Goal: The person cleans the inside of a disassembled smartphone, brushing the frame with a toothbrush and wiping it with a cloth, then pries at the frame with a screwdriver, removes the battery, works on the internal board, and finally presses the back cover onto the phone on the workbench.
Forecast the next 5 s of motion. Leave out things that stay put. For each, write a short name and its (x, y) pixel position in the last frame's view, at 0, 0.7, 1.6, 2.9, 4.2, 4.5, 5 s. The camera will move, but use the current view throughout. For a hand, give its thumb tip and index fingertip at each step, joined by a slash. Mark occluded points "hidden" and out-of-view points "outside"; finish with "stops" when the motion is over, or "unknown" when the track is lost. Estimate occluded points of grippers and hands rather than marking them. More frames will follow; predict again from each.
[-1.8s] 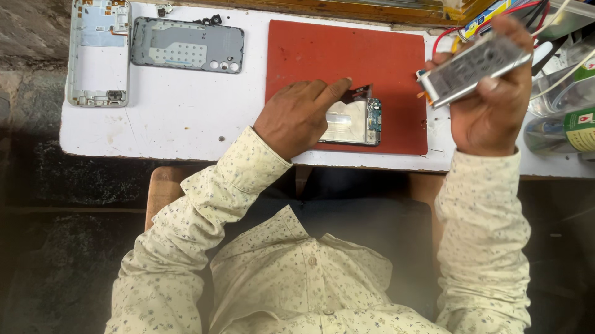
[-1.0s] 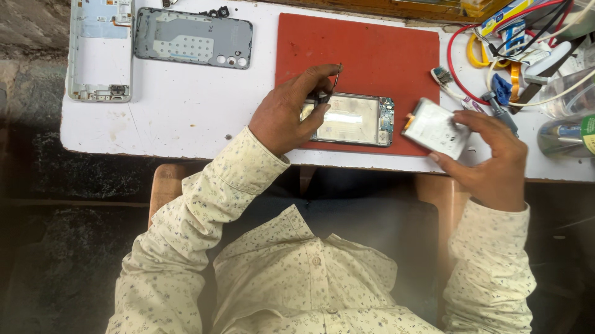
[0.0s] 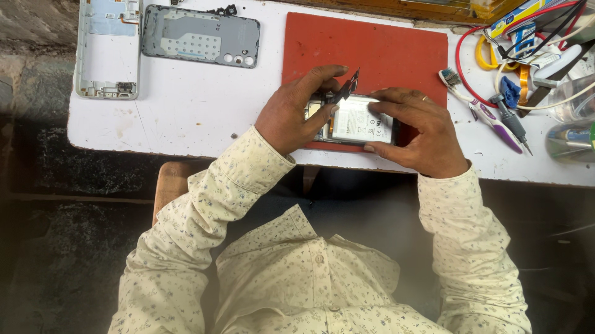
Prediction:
silver-white phone battery: (362, 120) (358, 123) (360, 123) (342, 131) stops
iridescent back cover with grey inside: (201, 36) (201, 36) (201, 36) (201, 36) (198, 58) (115, 53) (158, 52)
small black camera module: (225, 11) (225, 11) (225, 11) (225, 11) (225, 11) (225, 11) (230, 22)
black flex cable: (345, 90) (364, 107) (359, 109) (353, 110) stops
left hand: (335, 109)/(341, 68) (334, 109)/(343, 73) (318, 97)/(325, 85) (259, 73)/(245, 21) (222, 88)/(190, 20) (84, 38)/outside (111, 40)/(165, 13)
right hand: (368, 148)/(374, 108) (361, 153)/(369, 101) (368, 154)/(380, 115) (369, 147)/(376, 124) (368, 144)/(376, 118) (391, 119)/(394, 102) (244, 18)/(236, 5)

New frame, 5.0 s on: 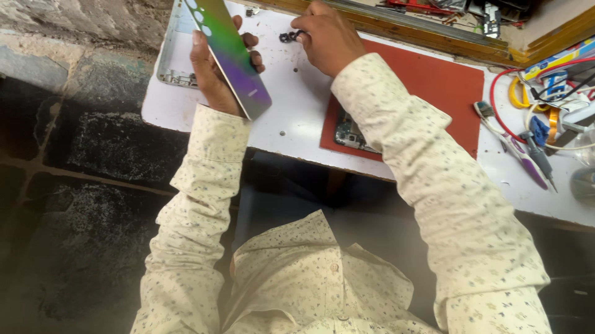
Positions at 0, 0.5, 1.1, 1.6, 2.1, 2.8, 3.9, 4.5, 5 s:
iridescent back cover with grey inside: (228, 53) (236, 52) (228, 51) (236, 57) (238, 60) stops
small black camera module: (291, 37) (325, 52) (386, 106) (376, 118) (381, 123) (352, 136) stops
right hand: (300, 36)/(295, 24) (342, 53)/(338, 48) (399, 116)/(398, 99) (386, 128)/(385, 113) (391, 132)/(390, 117) (362, 143)/(360, 129) (371, 151)/(352, 133) (380, 147)/(356, 128) (389, 157)/(393, 144)

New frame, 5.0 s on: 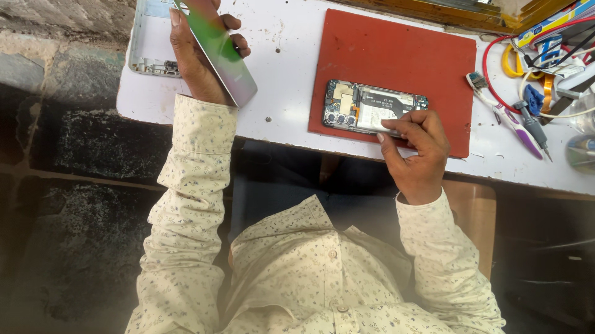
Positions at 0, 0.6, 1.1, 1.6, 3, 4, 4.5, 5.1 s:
iridescent back cover with grey inside: (217, 46) (219, 46) (219, 46) (221, 45) (327, 87) (433, 108) (454, 107) (447, 111)
silver phone middle frame: (155, 27) (155, 27) (155, 27) (155, 27) (155, 27) (155, 27) (163, 13) (164, 11)
left hand: (172, 24)/(216, 1) (178, 28)/(216, 2) (179, 29)/(216, 2) (180, 27)/outside (312, 73)/(327, 84) (246, 35)/(197, 5) (197, 49)/(134, 14) (202, 49)/(144, 21)
right hand: (381, 137)/(384, 123) (371, 138)/(375, 125) (378, 140)/(361, 121) (374, 143)/(347, 120) (342, 135)/(369, 96) (440, 154)/(403, 112) (477, 154)/(430, 112) (471, 155)/(430, 108)

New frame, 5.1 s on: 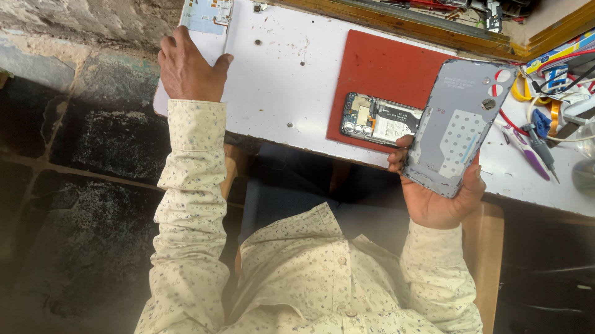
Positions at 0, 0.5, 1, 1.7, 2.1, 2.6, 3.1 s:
iridescent back cover with grey inside: (458, 127) (451, 119) (353, 52) (350, 47) (346, 47) (379, 108) (388, 126)
silver phone middle frame: (206, 23) (237, 24) (330, 48) (333, 45) (329, 49) (373, 118) (388, 136)
left hand: (228, 60)/(180, 32) (212, 30)/(228, 18) (304, 84)/(330, 49) (315, 89)/(345, 68) (313, 89)/(342, 79) (319, 102)/(328, 106) (348, 150)/(365, 96)
right hand: (480, 168)/(442, 124) (469, 160)/(425, 112) (325, 109)/(363, 68) (316, 105)/(359, 65) (314, 107)/(349, 67) (386, 155)/(389, 116) (409, 163)/(395, 131)

